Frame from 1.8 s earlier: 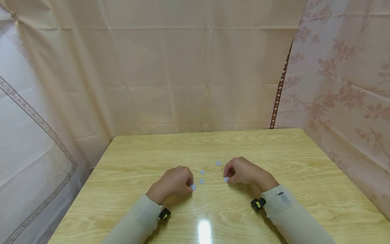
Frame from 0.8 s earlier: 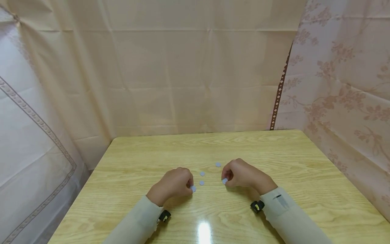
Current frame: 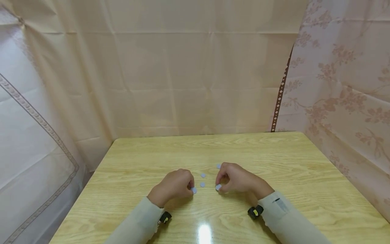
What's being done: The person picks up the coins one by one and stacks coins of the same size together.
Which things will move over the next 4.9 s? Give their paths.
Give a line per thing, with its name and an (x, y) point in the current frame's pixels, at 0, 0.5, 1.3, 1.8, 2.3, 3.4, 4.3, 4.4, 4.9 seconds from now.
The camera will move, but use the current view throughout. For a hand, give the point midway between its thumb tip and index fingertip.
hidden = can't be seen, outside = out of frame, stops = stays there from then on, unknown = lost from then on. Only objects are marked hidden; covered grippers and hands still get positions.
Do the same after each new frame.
large silver coin: (218, 187) (216, 189) (212, 192) stops
left hand: (193, 192) (193, 192) (194, 194) (194, 194) (194, 194) (191, 194) (196, 183) (197, 181) (203, 174)

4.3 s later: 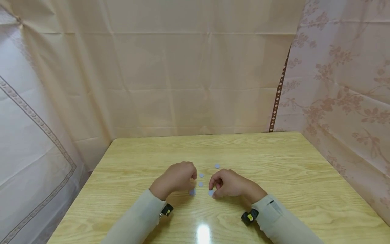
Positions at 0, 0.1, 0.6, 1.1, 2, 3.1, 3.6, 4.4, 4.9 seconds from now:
left hand: (194, 182) (195, 180) (201, 173) (206, 169) (219, 165) (219, 167) (216, 168) (215, 164) (213, 161)

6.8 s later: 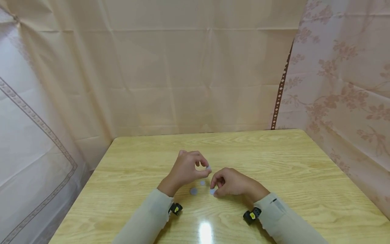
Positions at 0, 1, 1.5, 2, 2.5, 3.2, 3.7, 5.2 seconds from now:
large silver coin: (208, 169) (209, 175) (208, 178) (207, 181) (208, 185) (212, 189) stops
left hand: (210, 170) (210, 177) (209, 181) (209, 183) (209, 187) (212, 190) stops

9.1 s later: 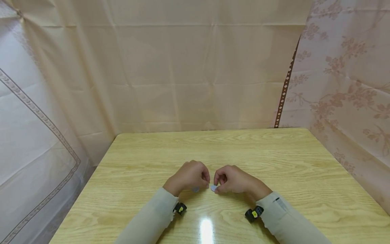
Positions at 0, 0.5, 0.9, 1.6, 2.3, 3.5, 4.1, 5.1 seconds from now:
left hand: (209, 185) (207, 181) (205, 177) (202, 174) (205, 181) (204, 179) (204, 179) (201, 177)

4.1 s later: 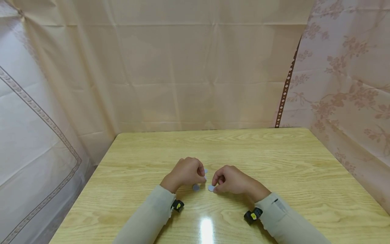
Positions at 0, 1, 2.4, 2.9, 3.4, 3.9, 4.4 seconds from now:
large silver coin: (211, 188) (211, 188) (210, 189) (210, 189) (215, 188) (219, 186) (219, 186)
large silver coin: (211, 188) (211, 188) (210, 188) (210, 188) (215, 187) (219, 186) (219, 186)
small silver coin: (204, 180) (202, 177) (204, 181) (205, 182) (205, 185) (207, 187) (208, 187)
left hand: (204, 179) (202, 176) (204, 182) (204, 183) (205, 186) stops

